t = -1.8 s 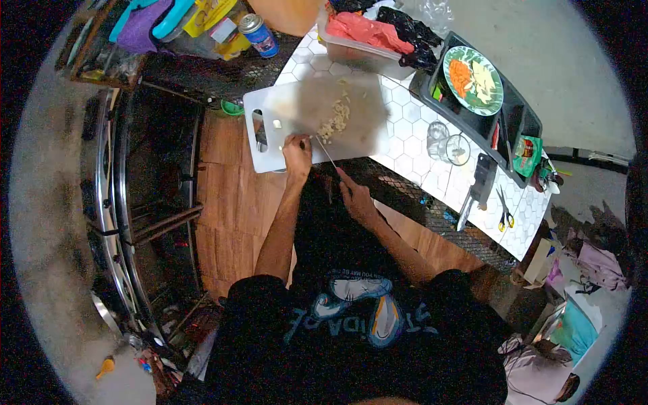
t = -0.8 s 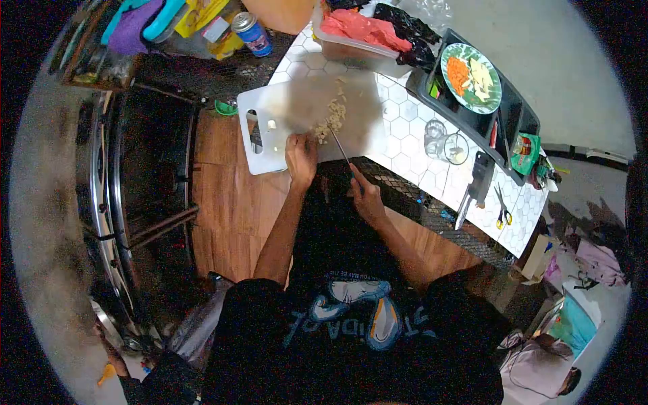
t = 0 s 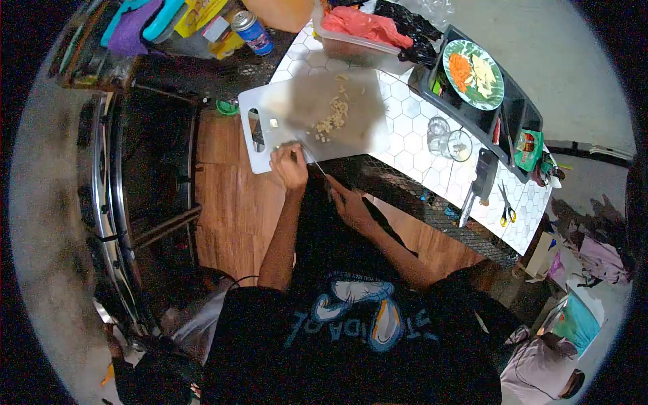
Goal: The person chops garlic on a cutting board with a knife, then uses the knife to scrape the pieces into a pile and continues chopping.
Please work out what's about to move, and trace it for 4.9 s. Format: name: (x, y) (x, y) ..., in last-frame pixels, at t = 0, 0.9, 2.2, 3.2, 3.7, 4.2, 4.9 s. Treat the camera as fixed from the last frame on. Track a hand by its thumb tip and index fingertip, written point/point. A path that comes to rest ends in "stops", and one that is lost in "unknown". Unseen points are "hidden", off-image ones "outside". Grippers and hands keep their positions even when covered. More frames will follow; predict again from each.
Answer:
blue-handled knife: (321, 170) (332, 160) (354, 152) (355, 153) (348, 159) (331, 164) (352, 161)
left hand: (297, 146)/(296, 145) (312, 137)/(309, 134) (326, 133)/(322, 128) (318, 136)/(315, 135) (309, 139)/(305, 135) (306, 140)/(304, 137) (319, 137)/(315, 135)
right hand: (333, 189)/(331, 171) (343, 183)/(340, 164) (360, 174)/(362, 156) (359, 170)/(361, 154) (352, 177)/(353, 158) (342, 186)/(339, 168) (356, 177)/(358, 161)

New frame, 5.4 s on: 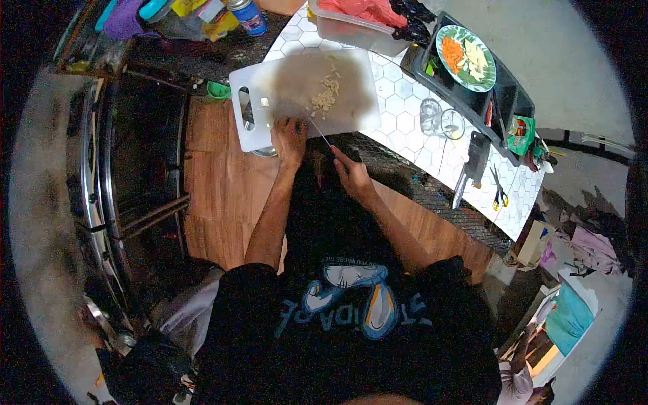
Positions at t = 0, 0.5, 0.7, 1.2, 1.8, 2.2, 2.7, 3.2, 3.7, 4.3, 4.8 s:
blue-handled knife: (327, 143) (332, 136) (331, 138) (330, 138) (341, 141) (329, 142) (326, 137) (357, 130) (351, 132) (326, 141) (323, 141)
left hand: (303, 124)/(297, 121) (306, 121)/(303, 118) (302, 122)/(300, 118) (304, 113)/(302, 110) (303, 113)/(300, 110) (299, 120)/(298, 115) (302, 119)/(300, 114) (322, 112)/(321, 107) (314, 111)/(312, 104) (296, 119)/(295, 115) (296, 117)/(296, 118)
right hand: (336, 161)/(335, 147) (340, 154)/(340, 141) (339, 156)/(338, 143) (337, 157)/(335, 143) (347, 160)/(345, 143) (340, 162)/(337, 148) (336, 158)/(333, 142) (363, 151)/(363, 138) (357, 152)/(357, 137) (336, 163)/(332, 145) (333, 162)/(330, 145)

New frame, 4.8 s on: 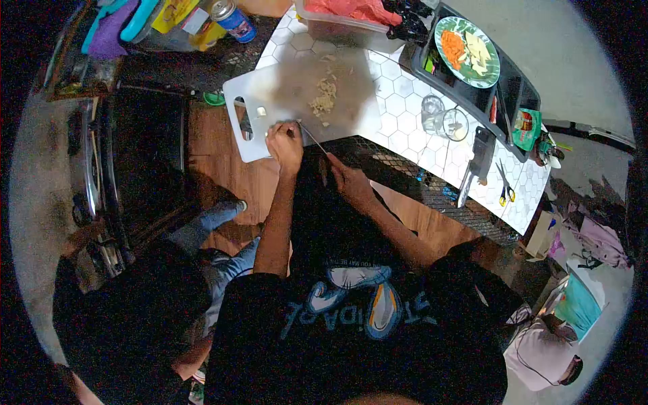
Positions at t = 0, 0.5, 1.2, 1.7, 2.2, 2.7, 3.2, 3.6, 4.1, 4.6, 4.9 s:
blue-handled knife: (322, 149) (327, 146) (349, 142) (332, 150) (334, 145) (335, 143) (333, 143) (331, 145) (333, 149) (348, 143) (350, 145)
left hand: (294, 125)/(293, 125) (299, 122)/(298, 119) (320, 126)/(317, 122) (299, 128)/(296, 125) (308, 116)/(306, 115) (304, 119)/(303, 117) (304, 119)/(304, 118) (305, 117)/(303, 118) (303, 119)/(304, 119) (311, 105)/(310, 104) (315, 68)/(313, 61)
right hand: (334, 170)/(329, 153) (337, 168)/(334, 151) (354, 162)/(354, 145) (342, 171)/(339, 152) (343, 166)/(341, 148) (341, 165)/(340, 148) (341, 165)/(337, 149) (341, 166)/(338, 151) (341, 169)/(338, 153) (354, 163)/(354, 145) (355, 166)/(355, 150)

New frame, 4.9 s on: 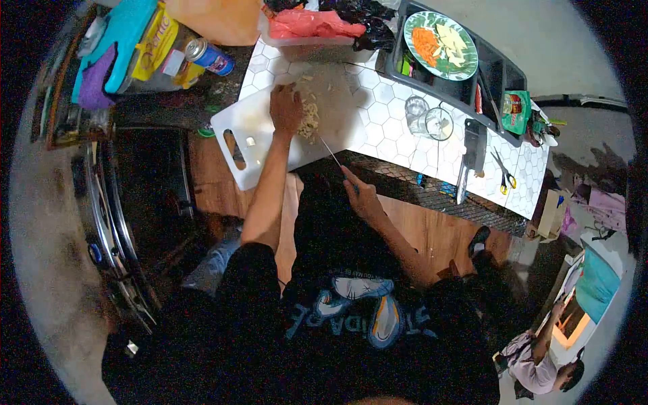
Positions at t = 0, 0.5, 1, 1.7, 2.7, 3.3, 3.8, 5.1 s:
blue-handled knife: (337, 162) (334, 154) (319, 158) (319, 162) (322, 158) (330, 162) (332, 160) (354, 160)
left hand: (293, 91)/(290, 85) (303, 86)/(301, 80) (305, 96)/(299, 89) (287, 124)/(286, 118) (308, 125)/(308, 124) (313, 131)/(313, 129) (317, 127)/(315, 126) (146, 76)/(163, 52)
right hand: (345, 182)/(343, 166) (337, 174)/(338, 156) (323, 179)/(323, 165) (321, 187)/(322, 173) (326, 180)/(328, 164) (332, 186)/(335, 171) (330, 186)/(335, 168) (350, 182)/(361, 168)

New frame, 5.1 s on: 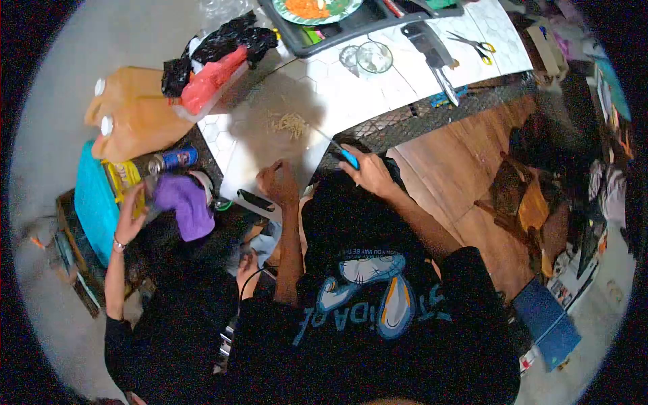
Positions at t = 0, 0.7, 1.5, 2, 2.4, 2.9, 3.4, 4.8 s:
blue-handled knife: (334, 144) (333, 120) (384, 162) (447, 131) (459, 111) (455, 112) (450, 133) (412, 123)
white plastic cutting board: (273, 152) (287, 157) (326, 172) (373, 133) (385, 118) (392, 117) (390, 116) (365, 101)
clear drinking glass: (373, 58) (373, 58) (373, 58) (373, 58) (373, 58) (369, 51) (296, 94) (249, 123)
left hand: (140, 213)/(136, 190) (238, 206)/(238, 208) (254, 190)/(253, 193) (310, 148)/(308, 148) (337, 135)/(319, 137) (392, 60)/(349, 34) (320, 93)/(285, 76) (346, 114)/(327, 96)
right hand: (345, 163)/(345, 145) (351, 136)/(350, 129) (392, 184)/(394, 178) (446, 149)/(446, 145) (457, 126)/(455, 126) (450, 128)/(451, 126) (442, 139)/(439, 140) (402, 133)/(397, 138)

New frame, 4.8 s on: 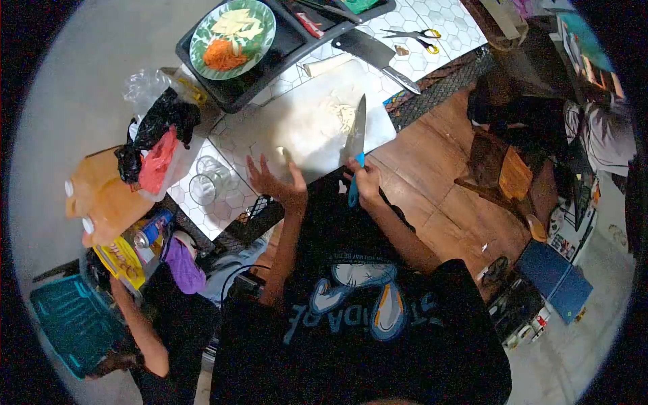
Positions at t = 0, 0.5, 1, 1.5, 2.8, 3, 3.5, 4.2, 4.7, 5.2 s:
blue-handled knife: (358, 144) (373, 119) (378, 131) (342, 149) (328, 144) (327, 143) (324, 139) (333, 142) (374, 100) (371, 106)
left hand: (286, 161)/(262, 153) (340, 107)/(336, 96) (344, 88)/(342, 85) (317, 127)/(316, 126) (299, 126)/(300, 125) (301, 125)/(301, 125) (300, 126)/(299, 126) (302, 126)/(300, 125) (316, 119)/(311, 119) (309, 116)/(305, 117)
right hand: (350, 158)/(347, 162) (374, 142)/(379, 143) (380, 153)/(382, 152) (354, 176)/(354, 157) (345, 169)/(341, 153) (344, 165)/(340, 149) (343, 162)/(338, 148) (355, 160)/(349, 146) (389, 112)/(386, 104) (388, 116)/(385, 109)

